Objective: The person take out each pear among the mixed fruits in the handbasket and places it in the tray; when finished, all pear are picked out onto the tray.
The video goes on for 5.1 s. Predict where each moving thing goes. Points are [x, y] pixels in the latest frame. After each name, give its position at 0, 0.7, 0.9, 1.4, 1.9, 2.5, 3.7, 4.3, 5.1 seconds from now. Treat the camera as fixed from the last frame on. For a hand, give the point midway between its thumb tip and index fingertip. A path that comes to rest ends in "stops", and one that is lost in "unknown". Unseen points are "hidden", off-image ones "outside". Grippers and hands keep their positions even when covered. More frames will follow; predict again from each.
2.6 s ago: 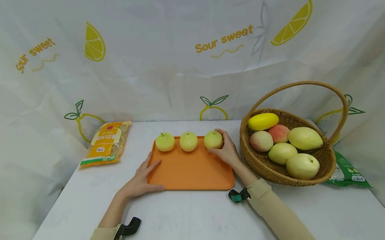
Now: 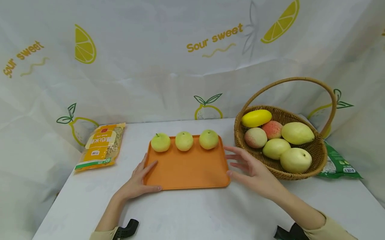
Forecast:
yellow-green pear: [297, 133] [297, 133] [297, 133] [297, 133] [297, 133] [295, 133] [284, 134] [270, 143] [258, 143]
right hand: [231, 160] [260, 145] [266, 142] [278, 132] [287, 130] [294, 133] [285, 134] [271, 139] [261, 139]

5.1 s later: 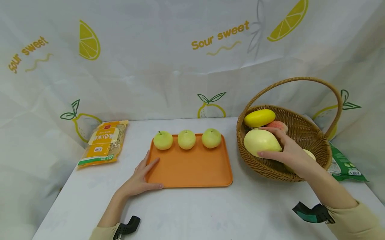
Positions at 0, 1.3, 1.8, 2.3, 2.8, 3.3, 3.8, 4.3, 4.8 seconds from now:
yellow-green pear: [262, 143] [221, 155] [208, 162] [197, 165] [187, 168] [178, 169] [169, 169] [162, 168] [159, 167]
right hand: [265, 139] [223, 154] [209, 161] [198, 164] [190, 166] [180, 168] [171, 167] [164, 166] [161, 166]

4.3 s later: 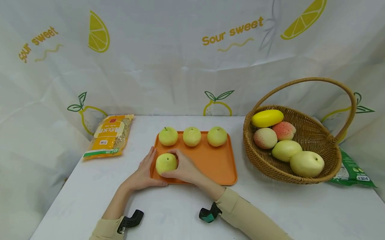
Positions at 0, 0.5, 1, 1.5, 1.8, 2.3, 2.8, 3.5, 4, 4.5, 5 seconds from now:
right hand: [169, 163] [166, 162] [170, 162] [171, 164] [174, 164] [187, 163] [199, 166] [215, 175] [229, 179] [244, 173] [273, 158]

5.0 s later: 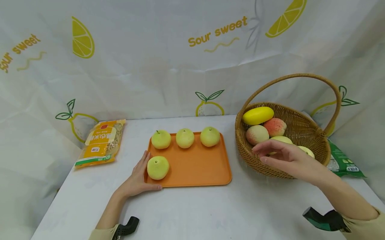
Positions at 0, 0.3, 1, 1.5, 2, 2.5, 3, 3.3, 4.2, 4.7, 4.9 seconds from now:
yellow-green pear: [279, 145] [279, 145] [279, 145] [278, 147] [276, 148] [272, 152] [267, 157] [265, 157] [265, 149] [266, 145] [264, 143]
right hand: [264, 155] [275, 149] [280, 143] [279, 144] [281, 147] [277, 152] [273, 158] [270, 157] [270, 147] [271, 144] [271, 143]

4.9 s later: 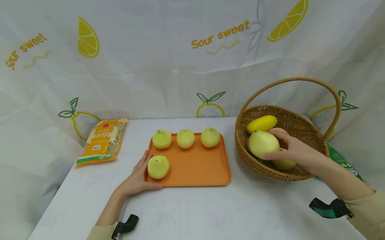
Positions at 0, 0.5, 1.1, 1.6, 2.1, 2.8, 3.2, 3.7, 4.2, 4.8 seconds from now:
yellow-green pear: [264, 145] [263, 142] [252, 140] [234, 145] [219, 155] [207, 162] [201, 165] [196, 166] [190, 167] [185, 166]
right hand: [270, 144] [268, 142] [257, 140] [239, 144] [223, 154] [211, 161] [205, 165] [200, 166] [194, 167] [188, 167]

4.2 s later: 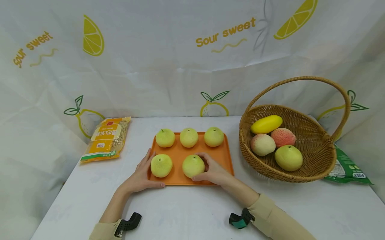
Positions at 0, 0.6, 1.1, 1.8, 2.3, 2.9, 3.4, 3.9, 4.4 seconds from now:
right hand: [197, 166] [192, 166] [192, 166] [192, 166] [195, 166] [209, 165] [222, 167] [243, 159] [266, 150]

